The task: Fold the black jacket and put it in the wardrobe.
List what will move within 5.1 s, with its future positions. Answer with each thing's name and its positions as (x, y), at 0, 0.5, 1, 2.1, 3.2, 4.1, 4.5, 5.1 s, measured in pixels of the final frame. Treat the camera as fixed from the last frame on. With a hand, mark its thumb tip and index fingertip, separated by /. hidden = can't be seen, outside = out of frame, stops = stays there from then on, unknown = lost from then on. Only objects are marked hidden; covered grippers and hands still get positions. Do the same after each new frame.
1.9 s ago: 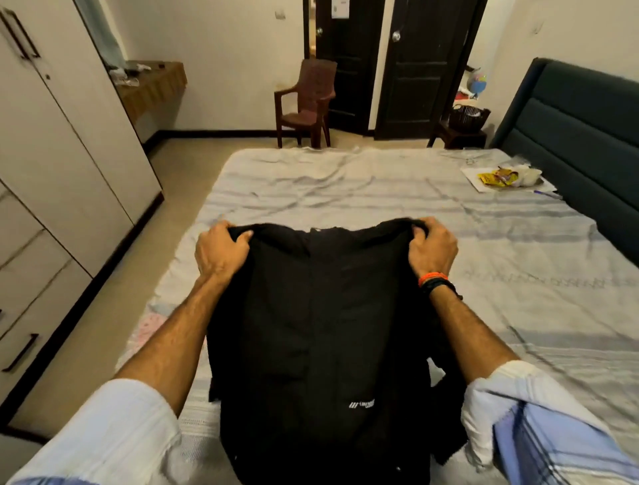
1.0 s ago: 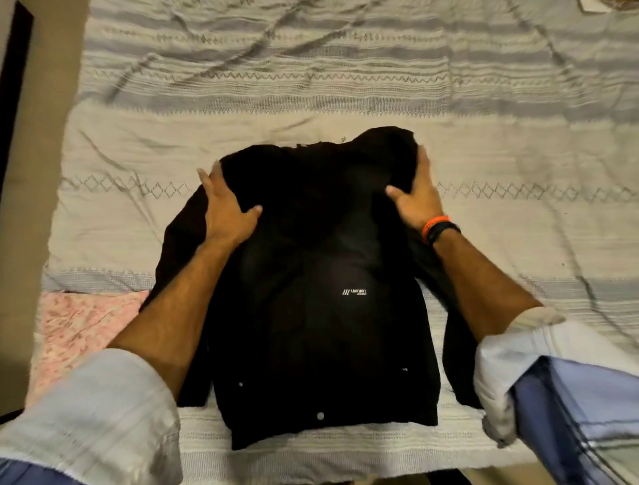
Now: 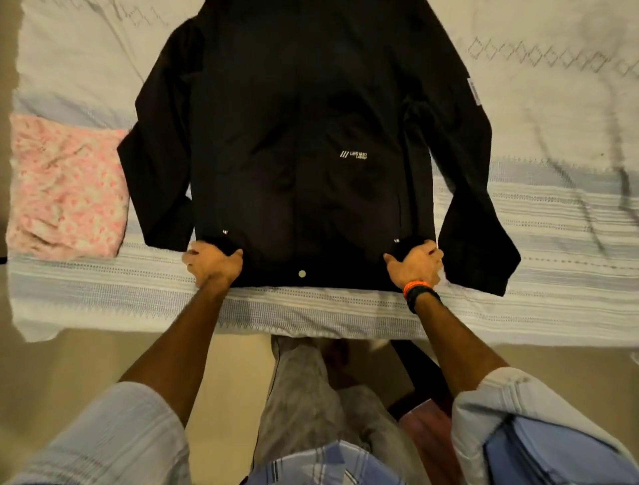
black hooded jacket: (310, 135) (305, 148) (303, 190) (320, 181) (358, 156) (384, 156) (385, 160) (348, 167)
left hand: (242, 252)/(197, 250) (227, 258)/(223, 264) (208, 309)/(193, 307) (378, 224)/(364, 207) (555, 186)/(529, 202) outside (609, 96)/(606, 86) (540, 28)/(536, 25)
right hand: (385, 259)/(428, 248) (405, 267)/(410, 259) (406, 312)/(421, 309) (456, 245)/(469, 230) (537, 239)/(535, 228) outside outside (542, 123)/(559, 53)

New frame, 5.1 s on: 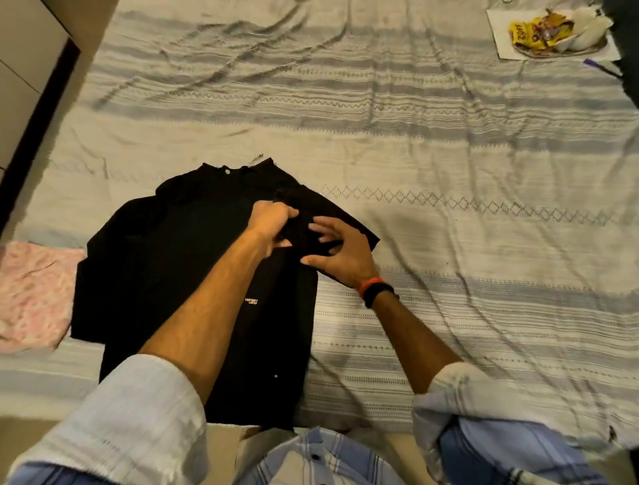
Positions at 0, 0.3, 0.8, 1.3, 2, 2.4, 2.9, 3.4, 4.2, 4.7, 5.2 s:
black hooded jacket: (205, 285) (216, 286) (207, 279) (219, 276) (217, 277) (218, 275) (218, 275) (216, 265) (172, 283) (143, 302) (185, 296)
left hand: (298, 212)/(298, 210) (214, 224)/(216, 216) (124, 290)/(125, 290) (134, 331)/(132, 330) (121, 334)/(109, 333) (83, 337)/(79, 335) (66, 333)/(61, 333) (55, 330)/(64, 320) outside outside (18, 207)/(40, 214)
right hand: (302, 263)/(315, 223) (286, 283)/(305, 254) (227, 292)/(226, 287) (218, 309)/(223, 295) (195, 305)/(212, 285) (153, 311)/(160, 297) (88, 320)/(94, 320) (72, 303)/(83, 310) outside/(18, 257) outside (62, 228)/(68, 217)

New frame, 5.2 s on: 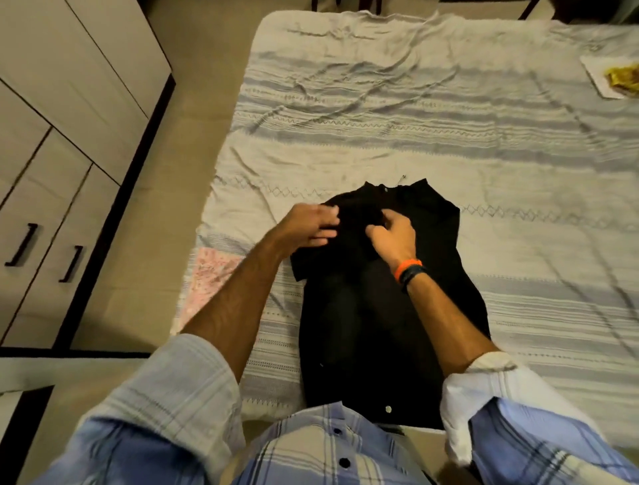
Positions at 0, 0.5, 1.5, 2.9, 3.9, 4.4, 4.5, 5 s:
black hooded jacket: (384, 300) (397, 297) (391, 288) (392, 297) (407, 280) (404, 255) (401, 251) (394, 241)
left hand: (338, 210)/(337, 217) (384, 313)/(368, 296) (399, 347)/(387, 316) (331, 396)/(302, 391) (322, 318)/(324, 318) (330, 248)/(333, 254) (331, 240)/(335, 247) (335, 225)/(331, 230)
right hand: (368, 228)/(366, 220) (471, 340)/(474, 331) (465, 370)/(482, 362) (467, 415)/(498, 408) (514, 338)/(520, 343) (490, 265)/(500, 270) (483, 259)/(493, 263) (461, 234)/(460, 242)

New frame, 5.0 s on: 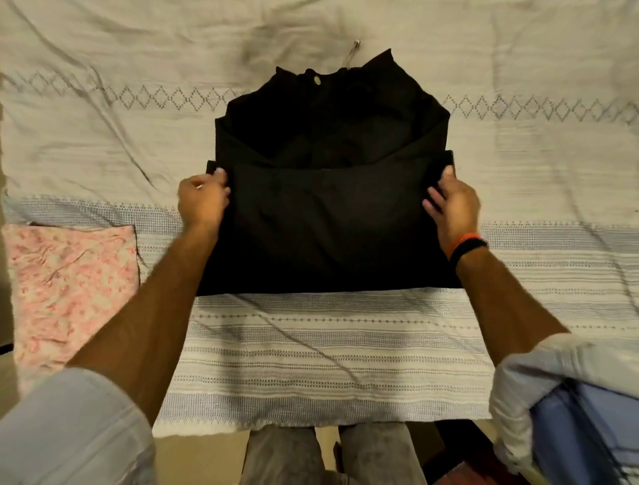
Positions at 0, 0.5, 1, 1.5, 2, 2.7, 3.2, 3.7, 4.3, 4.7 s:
black hooded jacket: (332, 185) (331, 185) (331, 185) (329, 187) (332, 260) (337, 210) (336, 221) (333, 268) (345, 375) (340, 359)
left hand: (221, 171)/(219, 178) (283, 234)/(255, 200) (296, 295)/(275, 242) (252, 282)/(276, 244) (249, 360)/(278, 322) (231, 225)/(245, 193) (245, 255)/(259, 236) (250, 358)/(268, 330) outside/(268, 441) (238, 418)/(256, 371)
right hand: (440, 171)/(438, 179) (357, 229)/(385, 194) (354, 280)/(374, 240) (401, 276)/(378, 238) (409, 352)/(384, 314) (428, 215)/(421, 189) (412, 254)/(404, 233) (414, 357)/(401, 332) (431, 479)/(417, 444) (432, 410)/(420, 366)

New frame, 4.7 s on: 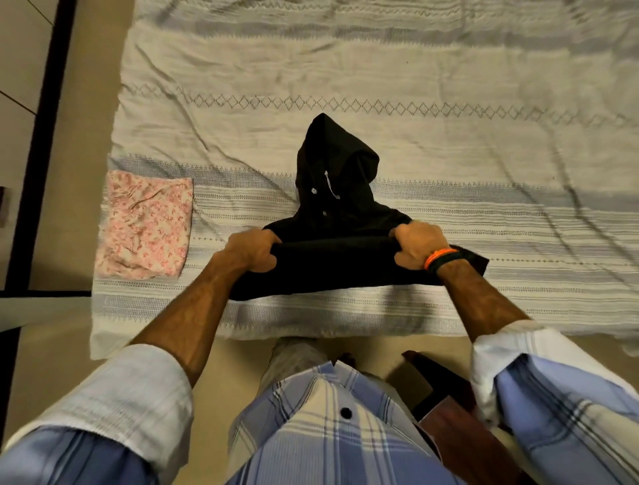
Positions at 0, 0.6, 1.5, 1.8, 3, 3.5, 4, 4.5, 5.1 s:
black hooded jacket: (337, 243) (331, 197) (327, 185) (327, 185) (333, 186) (330, 177) (326, 175) (322, 175) (322, 218)
left hand: (268, 259)/(280, 242) (268, 166)/(272, 156) (310, 166)/(295, 148) (311, 172)/(294, 153) (336, 151)/(329, 130) (322, 131)/(306, 131) (283, 144)/(280, 121) (273, 155)/(266, 133) (283, 249)/(263, 236)
right hand: (398, 255)/(391, 237) (380, 155)/(375, 146) (337, 167)/(349, 143) (335, 171)/(349, 150) (333, 201)/(333, 220) (358, 183)/(363, 190) (369, 159)/(393, 128) (380, 159)/(378, 146) (373, 241)/(380, 224)

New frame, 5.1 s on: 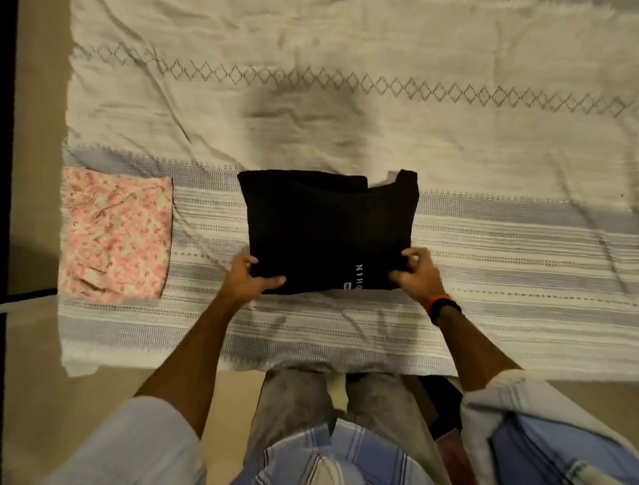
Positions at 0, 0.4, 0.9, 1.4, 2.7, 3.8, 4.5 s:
black hooded jacket: (329, 233) (333, 228) (330, 228) (330, 228) (331, 229) (211, 365) outside
left hand: (282, 285)/(257, 263) (273, 208)/(267, 206) (326, 228)/(310, 193) (325, 227)/(304, 195) (286, 221)/(272, 228) (96, 455)/(84, 427) unknown
right hand: (392, 278)/(401, 256) (393, 208)/(400, 201) (327, 232)/(342, 196) (326, 233)/(344, 198) (367, 226)/(387, 231) (286, 336)/(299, 291) outside

